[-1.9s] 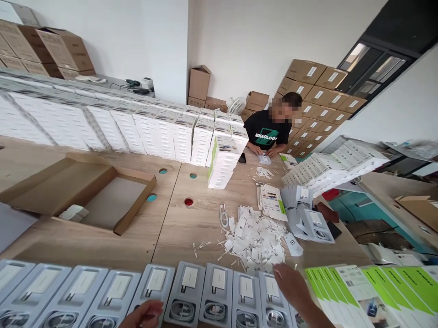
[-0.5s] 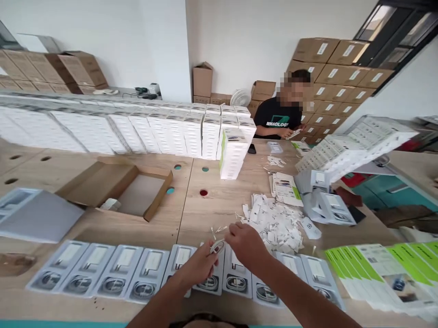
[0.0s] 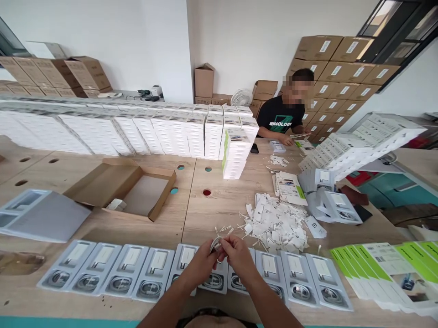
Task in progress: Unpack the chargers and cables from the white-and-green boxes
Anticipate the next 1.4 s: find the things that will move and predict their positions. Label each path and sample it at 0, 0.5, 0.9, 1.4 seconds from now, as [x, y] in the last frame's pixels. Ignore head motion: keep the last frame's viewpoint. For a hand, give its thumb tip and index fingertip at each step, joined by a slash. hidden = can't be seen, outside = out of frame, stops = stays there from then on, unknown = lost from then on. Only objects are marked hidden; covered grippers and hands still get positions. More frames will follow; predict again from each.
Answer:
coiled white cable: [216, 244] [214, 244] [211, 255] [211, 245]
left hand: [222, 250]/[222, 252] [217, 251]/[218, 241] [217, 255]/[220, 254] [213, 249]/[219, 244]
right hand: [221, 238]/[218, 246] [226, 241]/[220, 235] [226, 246]/[222, 250] [218, 236]/[217, 241]

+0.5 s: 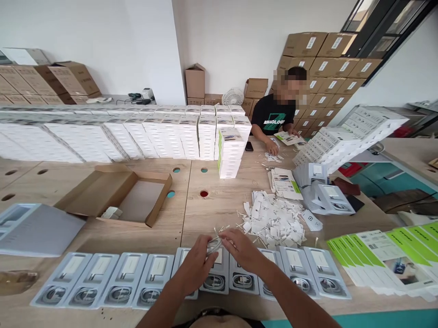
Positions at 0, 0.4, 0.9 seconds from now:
coiled white cable: [214, 245] [211, 257] [211, 246]
left hand: [215, 254]/[216, 243] [215, 257]/[218, 256] [212, 251]/[218, 246]
right hand: [225, 242]/[218, 237] [224, 247]/[221, 252] [216, 238]/[216, 243]

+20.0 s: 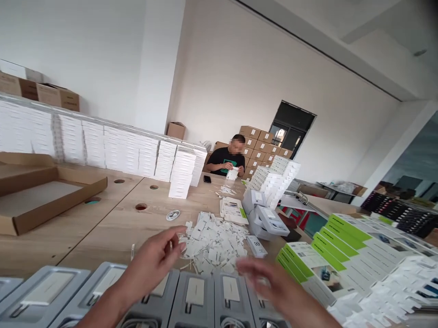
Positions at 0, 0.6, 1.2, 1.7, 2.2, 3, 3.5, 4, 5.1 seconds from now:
flattened white-and-green box: [233, 210] [233, 210] [196, 225] outside outside outside outside outside [165, 313]
small white tab: hidden hidden hidden hidden hidden hidden hidden [191, 231] [198, 237]
right hand: [248, 275]/[241, 258] [234, 219]/[232, 214] [217, 244]/[205, 230] [211, 283]/[203, 259] outside/[205, 325] [199, 255]/[195, 259] [177, 240]/[178, 237] [195, 226]/[196, 228] [199, 242]/[205, 240]

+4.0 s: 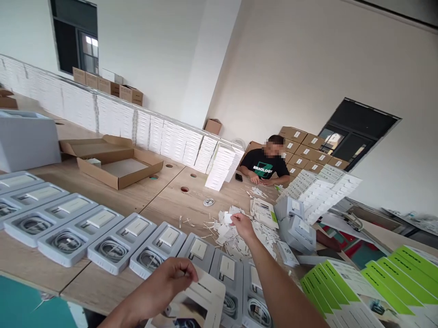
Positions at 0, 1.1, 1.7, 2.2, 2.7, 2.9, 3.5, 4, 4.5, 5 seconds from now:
flattened white-and-green box: [188, 312] [206, 274] [208, 279] [203, 312] outside [199, 327] [196, 326] [190, 320] [193, 317] [214, 317]
small white tab: [228, 219] [239, 223] [251, 226] [236, 246] hidden hidden hidden [216, 257] [217, 252] [223, 259]
left hand: [193, 281]/[197, 285] [234, 233]/[230, 232] [236, 235]/[232, 235] [235, 254]/[226, 267] [234, 267]/[234, 283] [234, 267]/[235, 281] [229, 266]/[225, 281] [216, 261]/[206, 275] [217, 254]/[209, 266] [220, 258]/[216, 262]
right hand: [232, 215]/[232, 218] [242, 228]/[246, 228] [252, 230]/[254, 232] [241, 248]/[242, 249] [233, 259]/[224, 261] [232, 259]/[226, 266] [227, 259]/[220, 269] [237, 236]/[234, 237] [226, 244]/[222, 244] [240, 268]/[232, 266]

